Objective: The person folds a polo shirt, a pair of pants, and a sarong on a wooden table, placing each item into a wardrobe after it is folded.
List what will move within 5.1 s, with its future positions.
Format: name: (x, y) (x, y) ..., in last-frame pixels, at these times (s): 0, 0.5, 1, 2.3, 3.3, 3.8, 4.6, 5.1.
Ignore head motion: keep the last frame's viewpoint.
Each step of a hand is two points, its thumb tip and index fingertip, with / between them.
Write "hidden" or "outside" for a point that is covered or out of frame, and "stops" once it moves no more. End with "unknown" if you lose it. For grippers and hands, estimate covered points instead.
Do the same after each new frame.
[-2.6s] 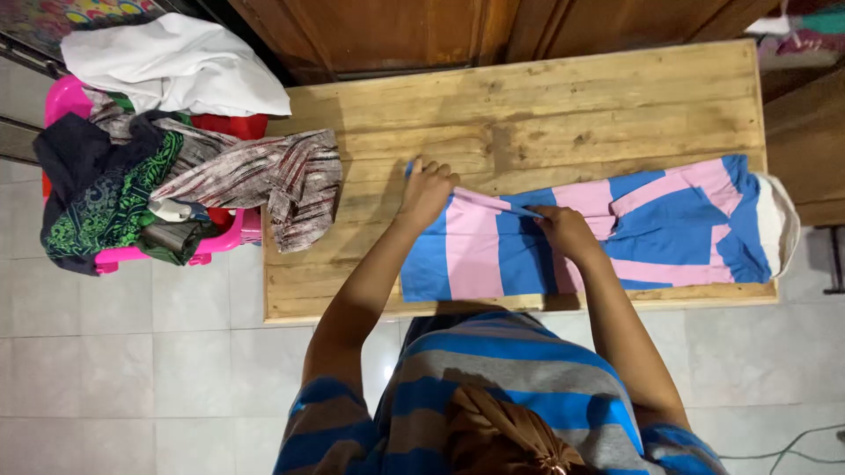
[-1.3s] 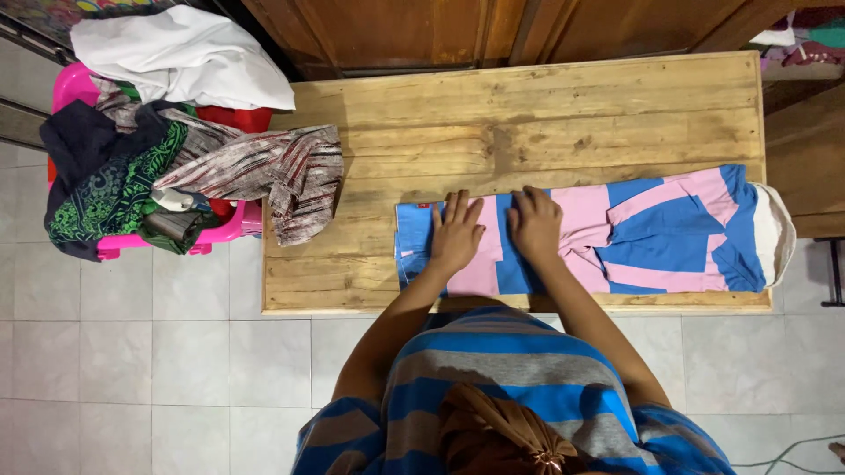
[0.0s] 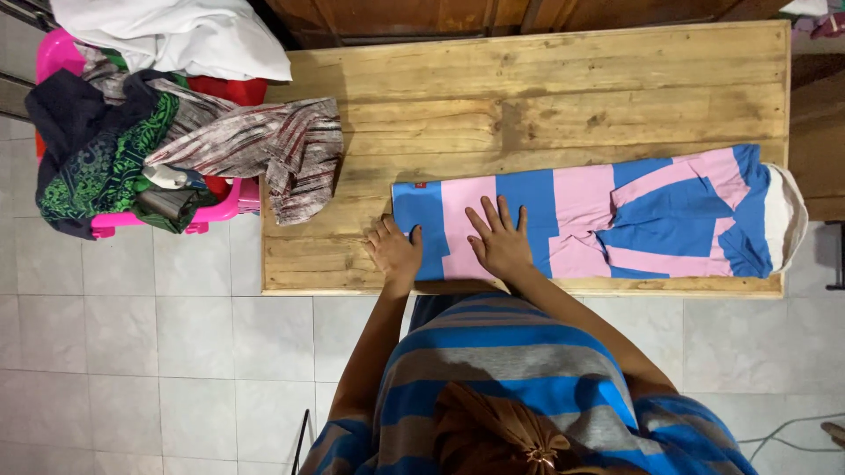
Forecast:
pink and blue polo shirt: (597, 222) (623, 217) (638, 218) (651, 203) (724, 208) (724, 211) (752, 198) (724, 140)
left hand: (417, 228)/(384, 217) (471, 221)/(457, 183) (511, 235)/(515, 207) (494, 216)/(502, 218) (690, 222)/(690, 191) (704, 214)/(708, 179) (731, 198)/(740, 166) (733, 218)/(775, 203)
right hand: (469, 238)/(468, 208) (510, 204)/(494, 185) (549, 221)/(556, 196) (527, 223)/(538, 201) (774, 218)/(777, 189) (724, 207)/(744, 178) (731, 180)/(732, 168) (794, 143)/(747, 144)

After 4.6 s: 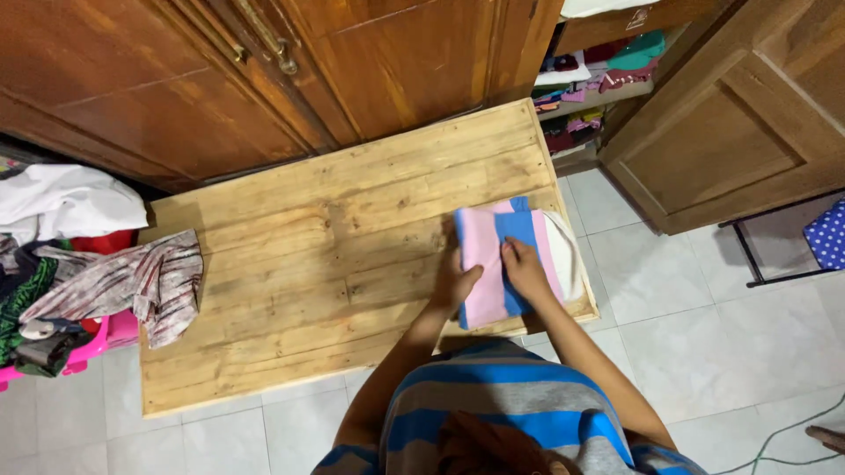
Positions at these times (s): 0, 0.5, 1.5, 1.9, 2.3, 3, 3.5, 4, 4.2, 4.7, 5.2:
pink and blue polo shirt: (512, 261) (466, 222) (477, 262) (476, 264) (476, 259) (472, 255) (473, 258) (473, 255) (472, 251) (477, 254) (475, 258)
left hand: (479, 267)/(478, 240) (482, 283)/(502, 267) (433, 246)/(422, 244) (432, 233)/(429, 239) (430, 217)/(428, 222) (493, 282)/(483, 251) (492, 285)/(485, 256) (500, 284)/(488, 248) (498, 219)/(489, 202) (505, 198)/(501, 204) (497, 220)/(489, 212)
right hand: (503, 248)/(510, 237) (519, 216)/(501, 219) (494, 266)/(507, 239) (480, 273)/(483, 250) (480, 271)/(483, 248) (524, 226)/(524, 219) (514, 218)/(522, 221) (530, 208)/(531, 203) (520, 221)/(520, 220) (522, 216)/(521, 207) (503, 208)/(494, 199)

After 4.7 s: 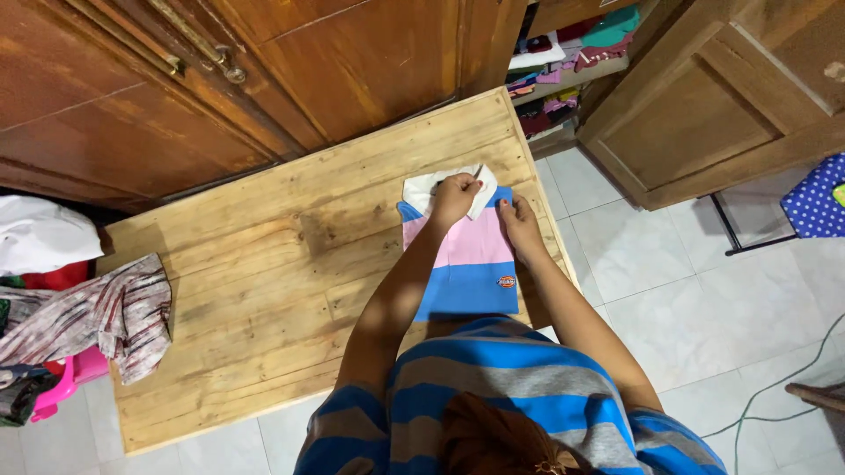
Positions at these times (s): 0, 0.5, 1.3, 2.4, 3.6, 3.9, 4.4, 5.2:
pink and blue polo shirt: (458, 244) (455, 249) (458, 254) (464, 250) outside outside outside outside
left hand: (482, 182)/(478, 189) (475, 207)/(467, 199) (429, 239)/(411, 221) (432, 260)/(409, 230) (778, 86)/(755, 66) outside outside outside
right hand: (501, 201)/(499, 191) (480, 194)/(471, 186) (521, 226)/(524, 223) (501, 248)/(512, 249) outside outside outside outside

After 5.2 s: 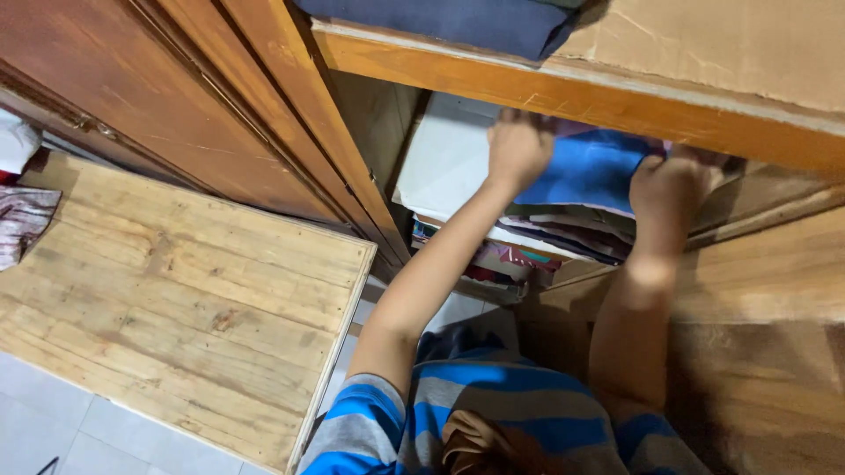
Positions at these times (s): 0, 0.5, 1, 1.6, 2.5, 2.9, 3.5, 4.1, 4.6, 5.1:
pink and blue polo shirt: (601, 156) (607, 146) (604, 141) (463, 186) hidden hidden hidden hidden hidden hidden
white sarong with lace trim: (16, 140) (16, 140) (16, 140) (16, 140) (16, 140) (16, 140) (16, 140) (16, 140) (16, 140) outside
left hand: (544, 120)/(533, 106) (597, 154)/(582, 127) (597, 165)/(591, 125) (272, 259)/(243, 231) outside outside outside outside outside outside
right hand: (660, 151)/(680, 123) (621, 147)/(635, 138) (624, 149)/(640, 123) (342, 225)/(336, 207) (18, 406)/(13, 389) outside outside outside outside outside

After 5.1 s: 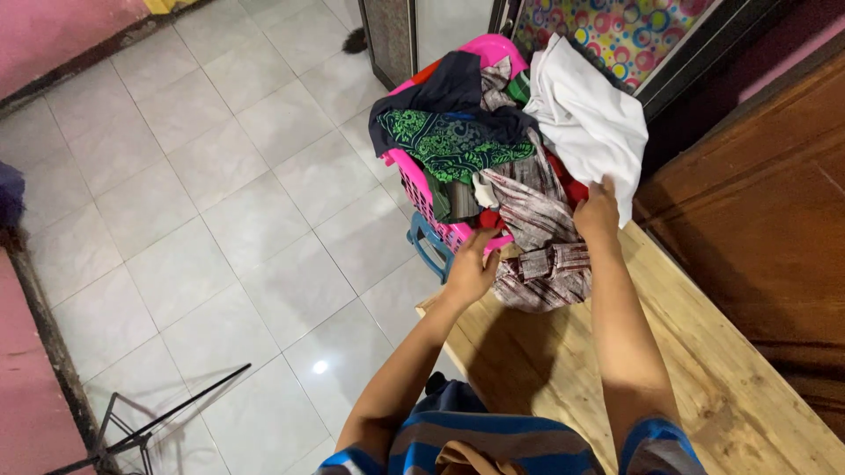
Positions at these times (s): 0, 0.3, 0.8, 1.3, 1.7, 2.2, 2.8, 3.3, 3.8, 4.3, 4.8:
white sarong with lace trim: (588, 119) (580, 129) (553, 224) (574, 259) (636, 381) (638, 421) outside outside (668, 467) (658, 466) outside
left hand: (496, 249)/(496, 229) (514, 258)/(516, 234) (543, 268)/(546, 260) (625, 362)/(642, 339) (647, 422)/(654, 386) outside/(694, 464) outside (688, 470)/(683, 418) (638, 470)/(621, 420) outside outside
right hand: (583, 197)/(592, 182) (582, 203)/(577, 198) (592, 328)/(595, 316) (663, 374)/(662, 361) outside outside outside outside outside outside outside

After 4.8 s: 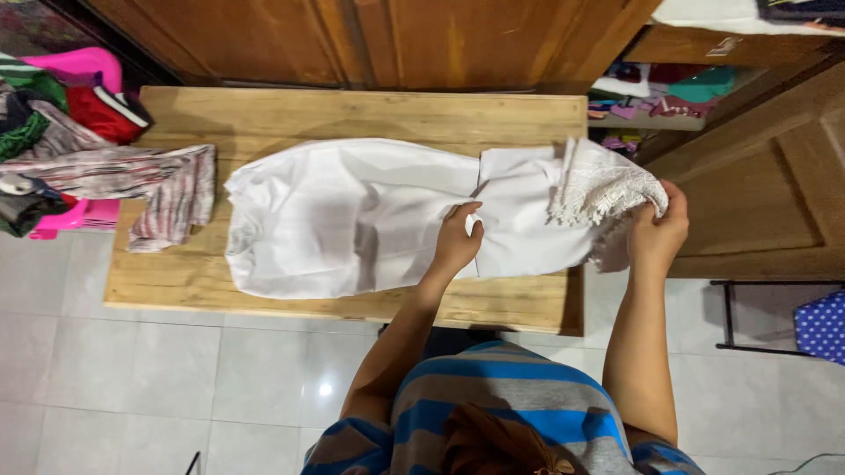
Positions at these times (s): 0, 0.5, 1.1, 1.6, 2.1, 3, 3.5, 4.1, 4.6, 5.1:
white sarong with lace trim: (429, 218) (438, 213) (442, 206) (423, 216) (367, 213) (371, 211) (380, 215) (392, 217) (394, 209) (399, 207)
left hand: (480, 223)/(480, 204) (498, 233)/(481, 205) (490, 244)/(472, 217) (340, 246)/(312, 236) (241, 251)/(215, 240) (259, 238)/(238, 218) (273, 239)/(254, 216) (377, 245)/(363, 219) (421, 236)/(408, 207) (428, 238)/(413, 209)
right hand: (650, 204)/(662, 182) (531, 259)/(525, 242) (503, 226)/(504, 227) (349, 226)/(345, 218) (239, 217)/(238, 184) (253, 193)/(254, 166) (288, 219)/(294, 189) (394, 237)/(399, 214) (461, 232)/(470, 208) (474, 237)/(480, 213)

